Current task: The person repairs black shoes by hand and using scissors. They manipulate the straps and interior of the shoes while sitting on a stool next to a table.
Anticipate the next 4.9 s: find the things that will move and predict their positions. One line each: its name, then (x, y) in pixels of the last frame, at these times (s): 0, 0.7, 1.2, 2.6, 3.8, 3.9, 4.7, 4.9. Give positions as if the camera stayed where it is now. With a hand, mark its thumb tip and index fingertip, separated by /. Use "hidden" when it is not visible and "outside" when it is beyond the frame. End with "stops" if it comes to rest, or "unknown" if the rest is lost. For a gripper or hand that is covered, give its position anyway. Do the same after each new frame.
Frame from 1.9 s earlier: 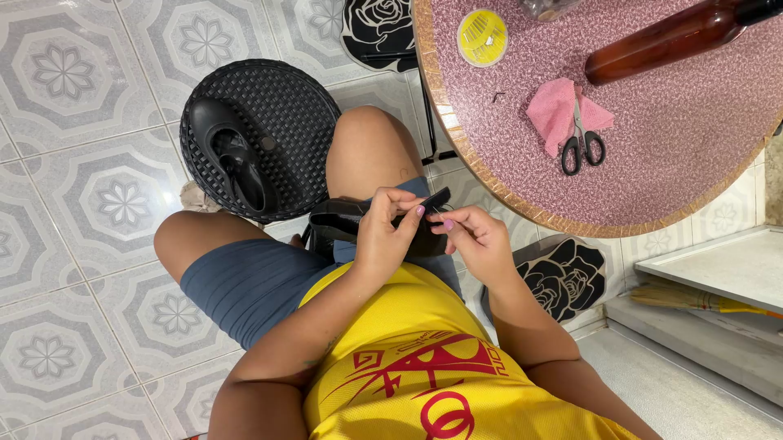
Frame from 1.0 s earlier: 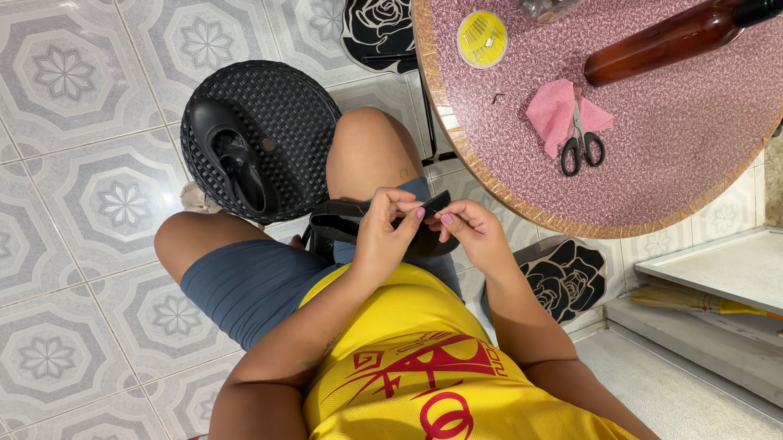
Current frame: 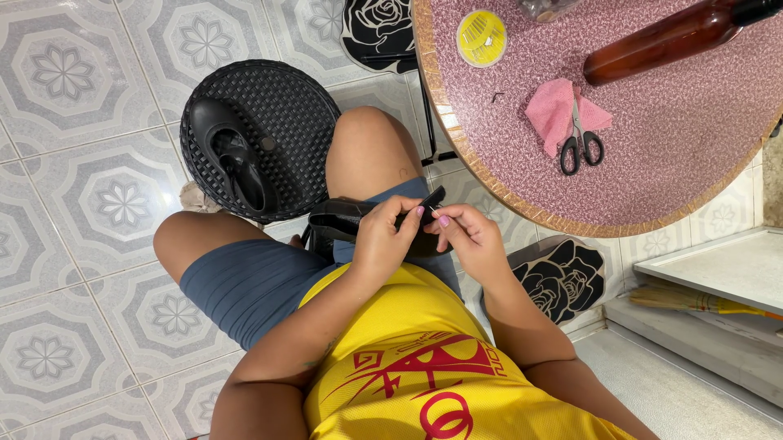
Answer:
left hand: (420, 210)/(417, 206) (420, 212)/(419, 206) (421, 216)/(422, 208) (421, 211)/(413, 210) (423, 213)/(417, 209) (422, 216)/(418, 210) (421, 237)/(425, 221) (423, 241)/(427, 225)
right hand: (443, 222)/(436, 216) (442, 216)/(436, 215) (444, 215)/(437, 212) (443, 212)/(435, 213) (445, 217)/(440, 213) (444, 219)/(438, 213) (444, 234)/(437, 235) (445, 236)/(440, 237)

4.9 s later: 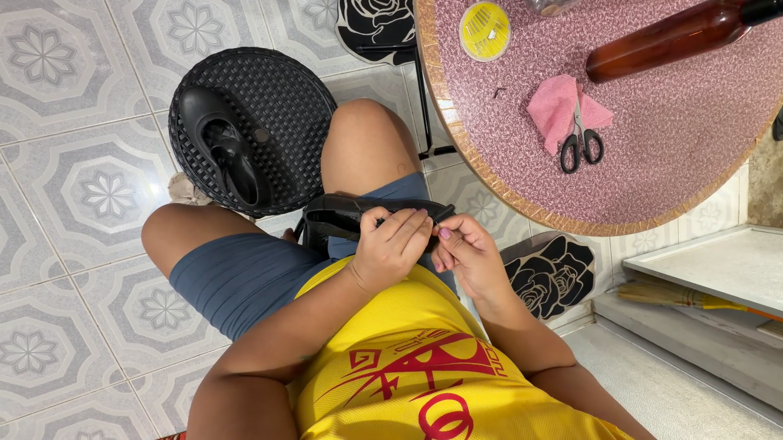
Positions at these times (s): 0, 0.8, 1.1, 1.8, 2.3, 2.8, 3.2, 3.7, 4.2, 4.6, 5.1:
left hand: (424, 237)/(428, 220) (418, 243)/(425, 223) (417, 238)/(423, 227) (417, 231)/(416, 244) (417, 239)/(421, 246) (419, 248)/(424, 240) (407, 240)/(413, 245) (411, 241)/(406, 244) (414, 243)/(408, 245) (414, 243)/(409, 246) (407, 235)/(403, 239)
right hand: (445, 232)/(440, 233) (447, 228)/(441, 232) (443, 226)/(440, 232) (440, 242)/(437, 236) (445, 246)/(444, 242) (442, 249)/(444, 243) (433, 246)/(434, 241) (433, 249)/(432, 241) (433, 251)/(433, 248) (433, 250)/(433, 249) (431, 247)/(430, 243)

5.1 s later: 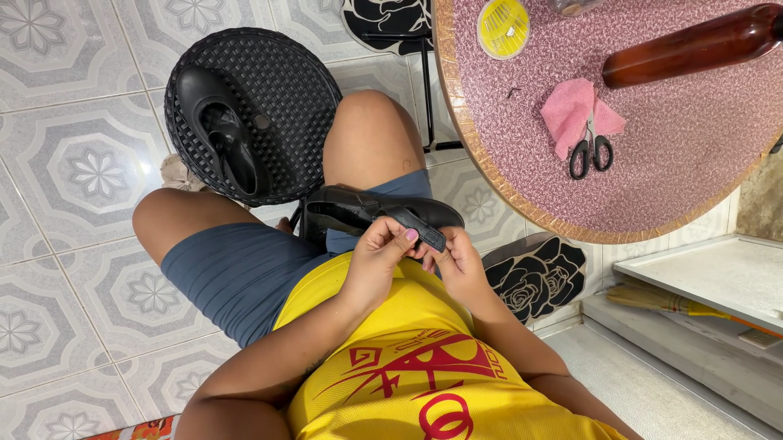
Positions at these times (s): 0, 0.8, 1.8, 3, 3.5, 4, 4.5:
left hand: (411, 234)/(407, 238) (415, 239)/(407, 243) (428, 247)/(416, 240) (424, 249)/(417, 239) (415, 222)/(410, 232) stops

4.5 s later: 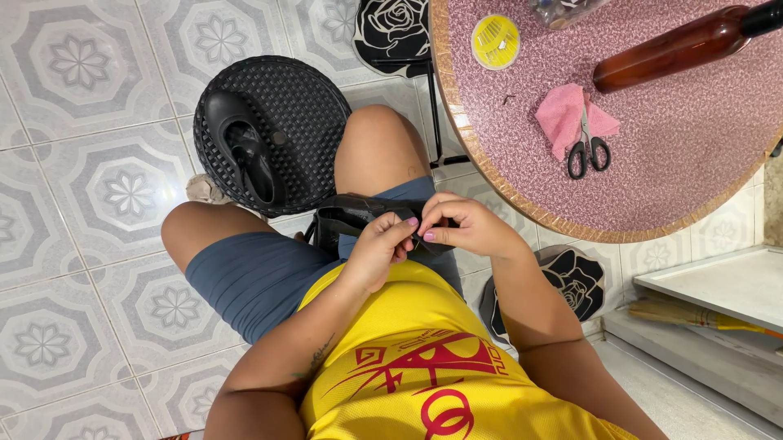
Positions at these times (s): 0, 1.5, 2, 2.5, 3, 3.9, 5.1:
sewing needle with thread: (420, 240) hidden (438, 232) (416, 239) (416, 238) (413, 237) hidden
left hand: (412, 220)/(403, 235) (404, 219)/(394, 234) (404, 222)/(397, 230) (407, 224)/(399, 231) (407, 225)/(400, 232) (410, 224)/(402, 232) (393, 241)/(404, 235)
right hand: (427, 240)/(423, 233) (467, 179)/(466, 173) (443, 234)/(438, 221) (425, 245)/(427, 236) (426, 242)/(424, 235) (421, 242)/(423, 237) (425, 251)/(424, 244)

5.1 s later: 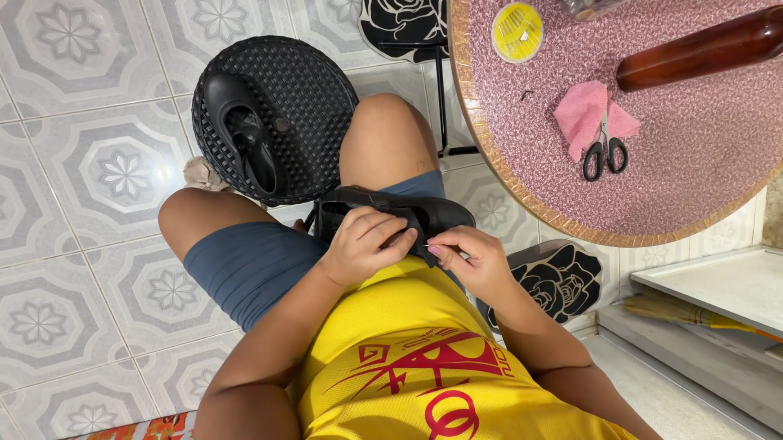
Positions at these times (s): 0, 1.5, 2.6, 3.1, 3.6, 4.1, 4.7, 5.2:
sewing needle with thread: hidden (425, 241) hidden hidden hidden hidden hidden (448, 199)
left hand: (402, 240)/(415, 235) (412, 243)/(419, 237) (435, 223)/(426, 225) (431, 217)/(425, 221) (431, 214)/(426, 216) (432, 214)/(427, 216) (428, 205)/(422, 209) (439, 204)/(428, 206)
right hand: (433, 251)/(433, 244) (437, 239)/(433, 234) (440, 224)/(442, 217) (446, 221)/(446, 213) (443, 219)/(443, 209) (446, 220)/(443, 205) (466, 219)/(475, 200) (455, 200)/(459, 205)

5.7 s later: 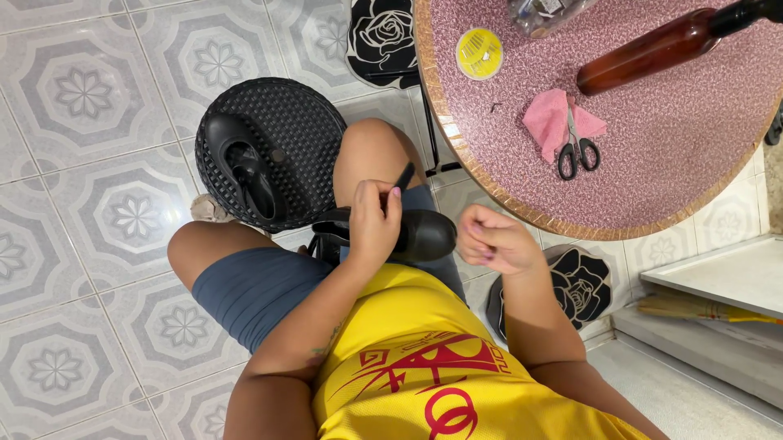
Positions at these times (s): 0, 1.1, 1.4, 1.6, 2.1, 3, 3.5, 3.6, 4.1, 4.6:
sewing needle with thread: hidden hidden hidden hidden (419, 211) (432, 178) (433, 206) (438, 206) (431, 212) (424, 217)
left hand: (397, 190)/(389, 193) (410, 208)/(409, 200) (411, 208)/(407, 202) (406, 200)/(401, 202) (406, 203)/(401, 204) (411, 212)/(409, 208) stops
right hand: (476, 226)/(474, 232) (444, 198)/(438, 192) (429, 198)/(425, 196) (430, 197)/(422, 198) (419, 222)/(423, 211) (442, 174)/(441, 165) (447, 208)/(445, 202) (453, 206)/(455, 198) (525, 176)/(528, 172) (432, 229)/(429, 225)

